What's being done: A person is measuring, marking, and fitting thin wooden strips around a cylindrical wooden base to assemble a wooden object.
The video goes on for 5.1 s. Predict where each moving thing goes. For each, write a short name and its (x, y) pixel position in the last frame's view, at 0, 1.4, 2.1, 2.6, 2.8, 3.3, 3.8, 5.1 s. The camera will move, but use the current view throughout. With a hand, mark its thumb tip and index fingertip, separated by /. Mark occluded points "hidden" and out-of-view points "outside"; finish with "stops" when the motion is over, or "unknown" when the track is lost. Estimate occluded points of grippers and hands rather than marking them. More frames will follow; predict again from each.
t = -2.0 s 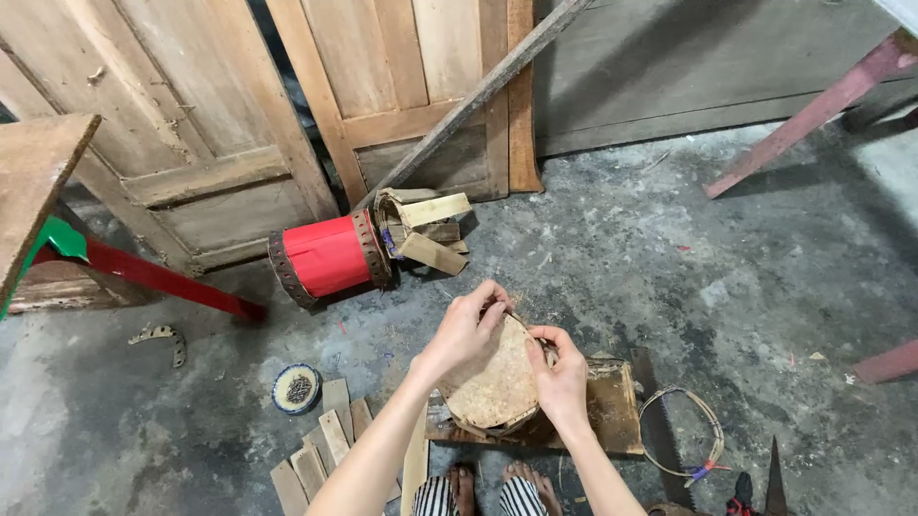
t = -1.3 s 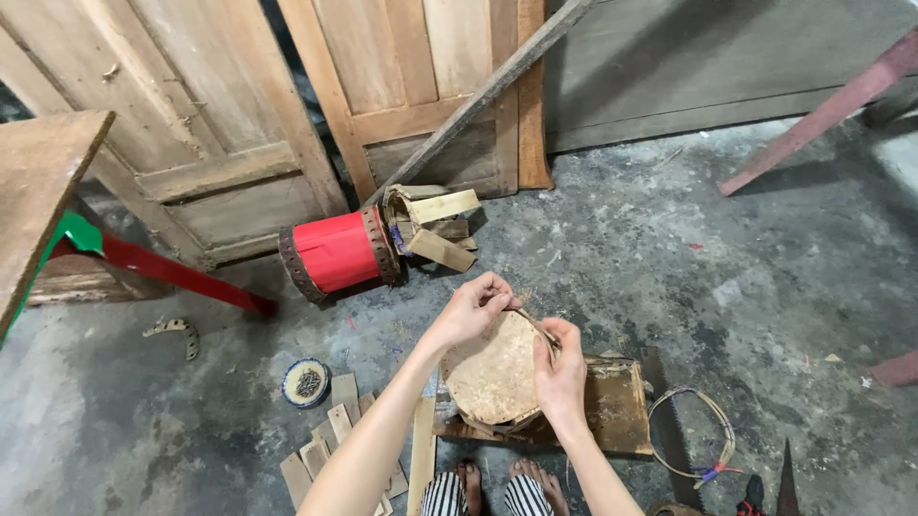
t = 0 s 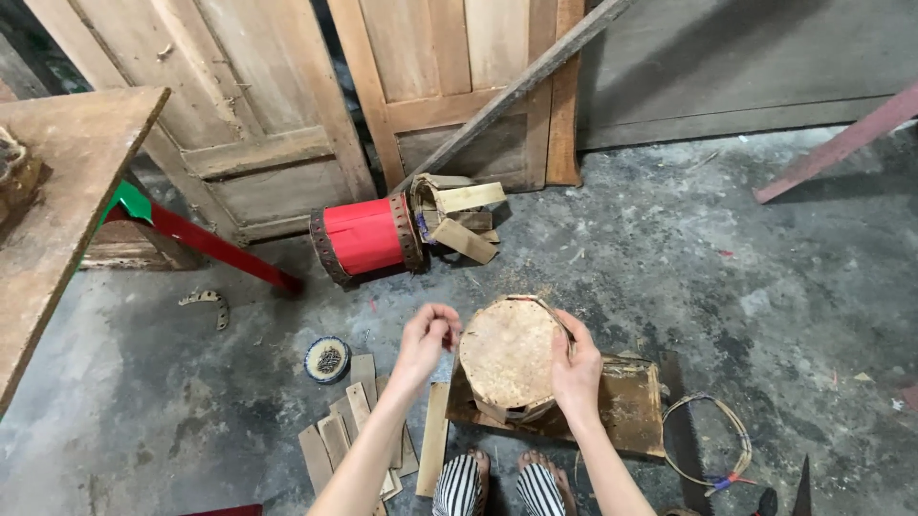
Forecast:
left hand: (441, 327)/(455, 319) (471, 335)/(468, 343) (473, 335)/(469, 333) (476, 341)/(469, 331) (474, 341)/(473, 332) (470, 341)/(467, 330) stops
right hand: (557, 334)/(557, 315) (575, 327)/(559, 315) (576, 351)/(572, 338) (577, 348)/(575, 333) (581, 347)/(578, 330) (494, 346)/(487, 334) (470, 335)/(470, 334) (467, 331)/(466, 334)

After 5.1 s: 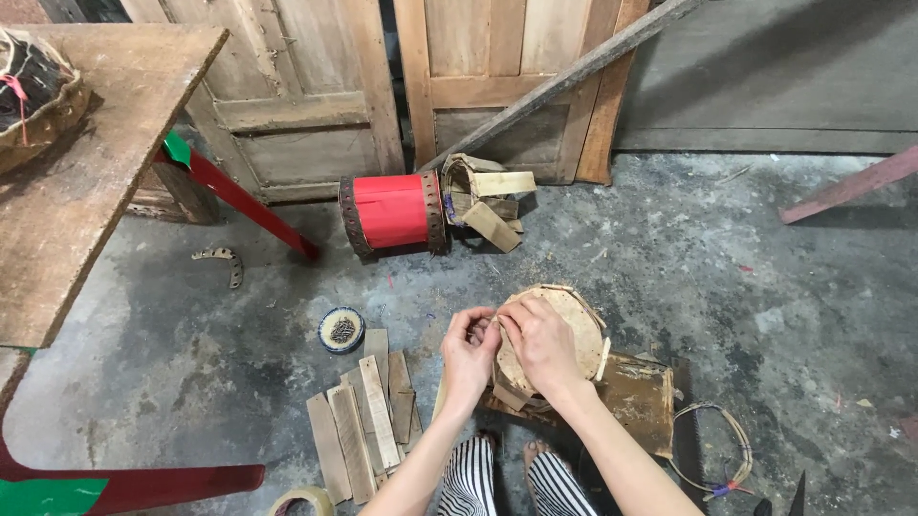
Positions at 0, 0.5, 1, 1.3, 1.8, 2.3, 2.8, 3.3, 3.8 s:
left hand: (497, 326)/(496, 314) (472, 320)/(470, 310) (515, 299)/(502, 280) (597, 283)/(588, 269) (643, 330)/(640, 306) (511, 336)/(508, 318) (503, 334)/(501, 319) (495, 327)/(495, 315) (497, 326)/(495, 316)
right hand: (500, 318)/(498, 321) (514, 322)/(502, 312) (565, 310)/(557, 294) (613, 302)/(608, 295) (662, 348)/(661, 347) (620, 385)/(623, 385) (667, 360)/(668, 349) (502, 314)/(504, 312) (497, 314)/(507, 323)

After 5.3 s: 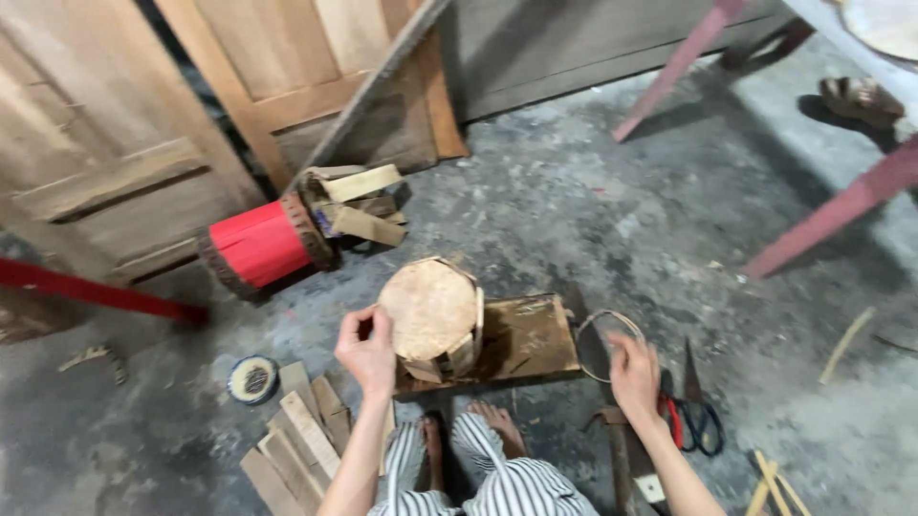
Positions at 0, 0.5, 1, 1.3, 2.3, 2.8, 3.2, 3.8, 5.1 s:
claw hammer with wooden handle: (620, 451) (618, 440) (659, 416) (511, 342) (384, 334) (383, 337) (381, 337) (381, 329) (386, 330)
right hand: (617, 350)/(606, 340) (604, 458)/(631, 445) (653, 418)/(651, 407) (526, 360)/(514, 291) (418, 342)/(399, 295) (418, 343)/(399, 295) (416, 341)/(397, 296) (414, 336)/(393, 284) (419, 338)/(400, 293)

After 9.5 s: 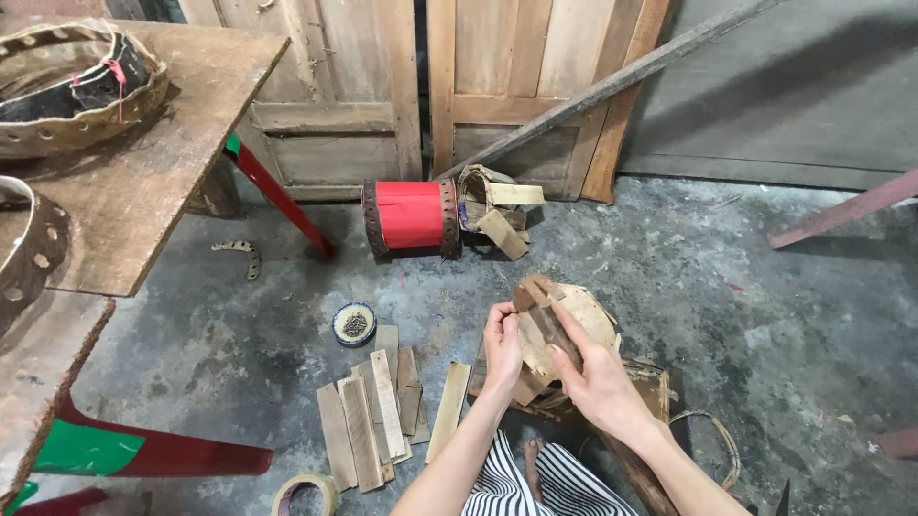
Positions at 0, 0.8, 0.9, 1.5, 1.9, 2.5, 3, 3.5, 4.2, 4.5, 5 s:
claw hammer with wooden handle: (561, 340) (564, 331) (557, 336) (574, 325) (570, 327) (560, 337) (570, 330) (580, 330) (565, 337) (568, 330) (569, 325)
right hand: (559, 358)/(554, 307) (559, 349)/(553, 295) (556, 350)/(549, 298) (567, 344)/(562, 290) (567, 347)/(563, 297) (560, 351)/(554, 303) (567, 350)/(561, 299) (577, 350)/(572, 297) (561, 352)/(555, 304) (561, 337)/(559, 299) (560, 333)/(560, 295)

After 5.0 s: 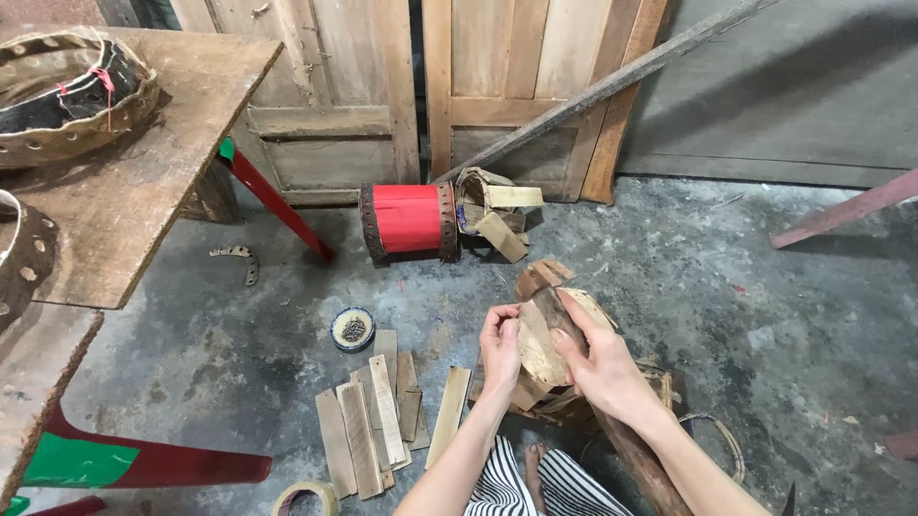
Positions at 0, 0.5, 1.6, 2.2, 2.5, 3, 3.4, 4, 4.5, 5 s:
claw hammer with wooden handle: (568, 330) (561, 341) (562, 339) (572, 333) (566, 337) (590, 339) (678, 408) (716, 449) (708, 445) (688, 455)
right hand: (560, 338)/(559, 299) (559, 353)/(556, 303) (564, 358)/(556, 308) (571, 355)/(565, 303) (563, 355)/(558, 306) (584, 358)/(582, 305) (671, 423)/(672, 372) (706, 464)/(717, 416) (695, 464)/(707, 416) (679, 478)/(693, 432)

